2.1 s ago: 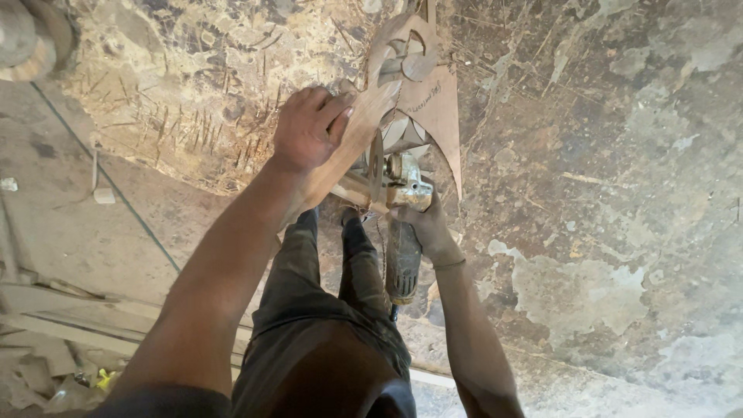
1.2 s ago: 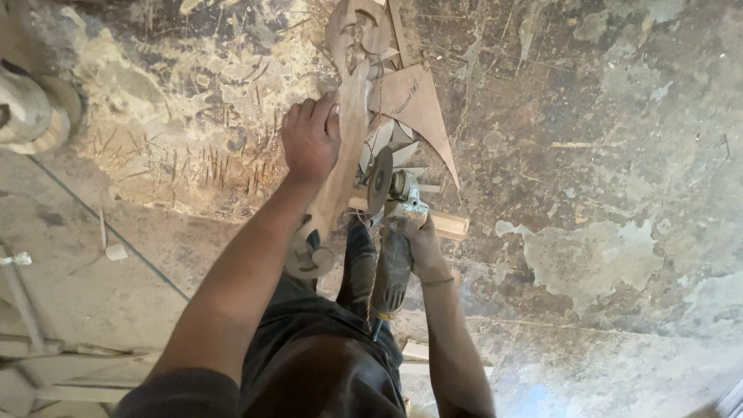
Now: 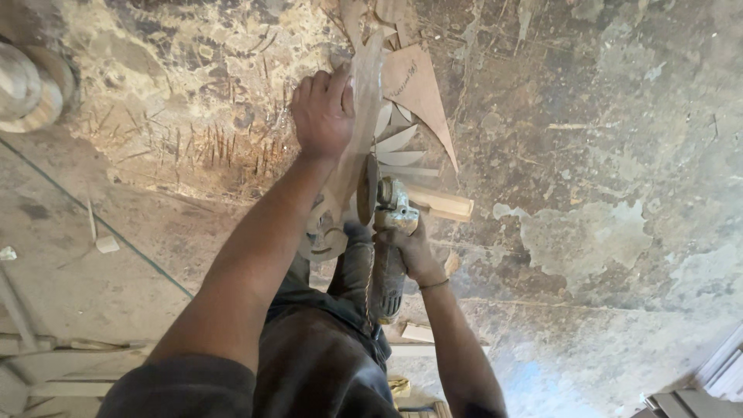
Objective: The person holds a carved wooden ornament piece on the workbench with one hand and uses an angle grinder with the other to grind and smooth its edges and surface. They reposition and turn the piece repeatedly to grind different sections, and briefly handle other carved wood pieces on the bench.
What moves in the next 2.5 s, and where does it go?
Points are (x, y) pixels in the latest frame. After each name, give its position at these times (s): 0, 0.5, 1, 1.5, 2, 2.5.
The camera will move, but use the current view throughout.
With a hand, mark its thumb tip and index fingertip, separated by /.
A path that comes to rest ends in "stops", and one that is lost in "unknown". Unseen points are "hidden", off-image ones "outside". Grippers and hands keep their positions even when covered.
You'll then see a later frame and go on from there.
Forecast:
long carved wooden scroll ornament: (360, 125) (357, 121) (354, 118) (352, 113) (356, 109) hidden
corded angle grinder: (391, 246) (383, 265) (397, 184) (385, 245) (381, 263) (384, 268)
left hand: (349, 80)/(347, 61) (346, 79)/(343, 57) (339, 78)/(338, 60) (342, 72)/(338, 52) (344, 60)/(341, 40) unknown
right hand: (382, 235)/(388, 205) (375, 257)/(386, 222) (390, 171)/(392, 156) (379, 234)/(383, 207) (373, 253)/(382, 219) (373, 261)/(380, 222)

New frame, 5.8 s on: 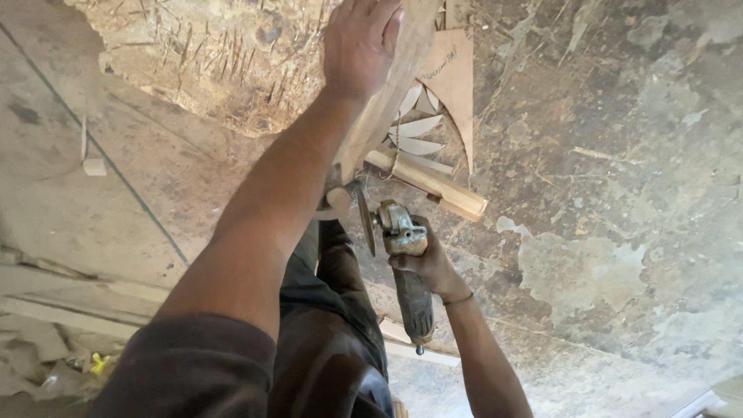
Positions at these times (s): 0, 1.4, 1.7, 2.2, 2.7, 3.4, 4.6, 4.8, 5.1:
long carved wooden scroll ornament: (401, 60) outside (339, 13) (346, 25) (350, 10) outside outside outside (338, 2)
corded angle grinder: (407, 265) (487, 269) (480, 221) (480, 181) (471, 186) (477, 168) (447, 220) (449, 206) (452, 203)
left hand: (403, 5)/outside (379, 57)/(352, 4) (364, 58)/(337, 9) (362, 55)/(338, 13) (366, 57)/(342, 15) (367, 56)/(345, 16) (367, 48)/(344, 8) stops
right hand: (393, 263)/(401, 221) (486, 258)/(483, 239) (469, 217)/(469, 175) (462, 189)/(441, 144) (454, 193)/(438, 146) (460, 180)/(437, 133) (435, 217)/(433, 174) (435, 205)/(431, 164) (437, 203)/(430, 156)

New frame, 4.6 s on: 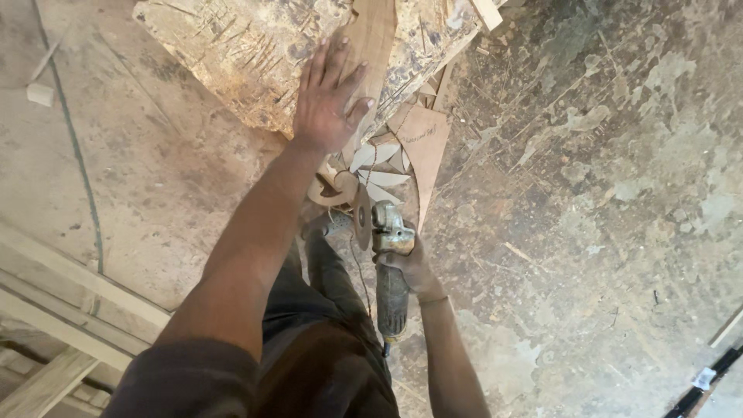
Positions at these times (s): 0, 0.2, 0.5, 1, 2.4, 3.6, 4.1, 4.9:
long carved wooden scroll ornament: (371, 44) (370, 51) (365, 56) (372, 60) (370, 69) (341, 17) (290, 18) (295, 28)
corded angle grinder: (392, 265) (398, 253) (402, 250) (364, 281) (378, 269) (387, 298) (422, 256) (415, 245)
left hand: (375, 98)/(367, 62) (373, 99)/(366, 61) (372, 100)/(368, 58) (383, 101)/(378, 63) (376, 100)/(371, 60) (397, 89)/(400, 40) (370, 63)/(353, 19) (368, 70)/(354, 28)
right hand: (383, 258)/(392, 221) (387, 248)/(393, 212) (389, 246)/(395, 204) (359, 276)/(384, 241) (368, 256)/(388, 221) (393, 290)/(397, 273) (420, 243)/(426, 221) (410, 239)/(425, 208)

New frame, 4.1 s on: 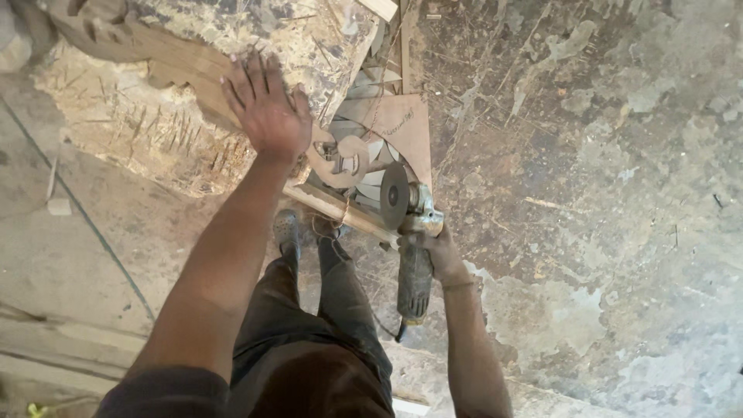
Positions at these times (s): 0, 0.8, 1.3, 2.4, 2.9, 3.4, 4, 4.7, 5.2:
long carved wooden scroll ornament: (207, 75) (216, 82) (221, 80) (223, 81) (248, 107) (237, 136) (232, 148) stops
corded angle grinder: (418, 250) (407, 242) (349, 273) (332, 272) (377, 284) (398, 251) (410, 215) (401, 222) (404, 227)
left hand: (298, 86)/(268, 51) (299, 93)/(272, 58) (307, 91)/(280, 57) (308, 84)/(283, 52) (332, 122)/(296, 77) (328, 112)/(307, 98) (331, 120)/(314, 114) stops
right hand: (411, 239)/(412, 214) (400, 237)/(408, 202) (349, 258)/(358, 241) (336, 258)/(346, 244) (387, 271)/(388, 258) (401, 237)/(401, 224) (403, 202)/(415, 175) (396, 208)/(399, 190) (399, 213)/(411, 187)

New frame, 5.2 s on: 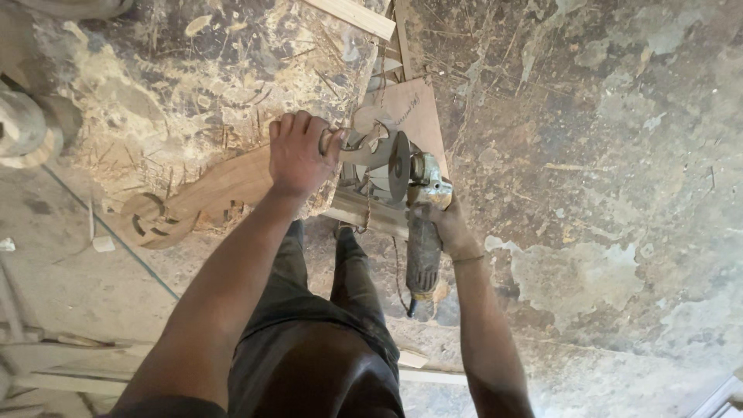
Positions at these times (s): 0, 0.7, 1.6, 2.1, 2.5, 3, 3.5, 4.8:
long carved wooden scroll ornament: (250, 178) (260, 170) (266, 172) (280, 174) (315, 179) (320, 189) (322, 192) (326, 190)
corded angle grinder: (425, 223) (394, 233) (373, 236) (390, 258) (425, 261) (418, 196) (402, 225) (410, 205)
left hand: (339, 136)/(323, 131) (348, 130)/(334, 126) (355, 126)/(339, 127) (359, 120)/(345, 116) (362, 107)/(351, 103) (348, 118)/(336, 123) (348, 121)/(337, 125) (353, 122)/(339, 123)
right hand: (418, 211)/(426, 182) (395, 218)/(399, 205) (381, 217)/(380, 208) (398, 241)/(396, 230) (431, 246)/(429, 231) (415, 178)/(418, 165) (398, 206)/(400, 192) (411, 186)/(409, 175)

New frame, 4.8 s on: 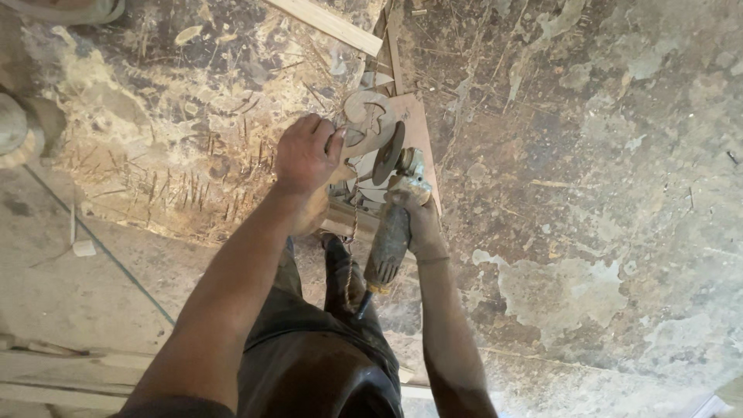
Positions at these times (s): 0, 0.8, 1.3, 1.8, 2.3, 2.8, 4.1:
long carved wooden scroll ornament: (313, 200) (304, 172) (296, 182) (296, 189) (297, 186) (303, 178) (344, 175)
corded angle grinder: (397, 217) (430, 274) (439, 234) (439, 210) (445, 213) (440, 256) (376, 252)
left hand: (342, 133)/(328, 134) (369, 117)/(357, 112) (317, 128)/(307, 133) (318, 135)/(308, 141) (321, 133)/(309, 138) (335, 140)/(314, 131) (342, 151)/(325, 145)
right hand: (397, 198)/(396, 187) (423, 262)/(423, 242) (427, 230)/(425, 191) (424, 210)/(413, 171) (428, 215)/(419, 176) (429, 248)/(434, 213) (373, 234)/(375, 224)

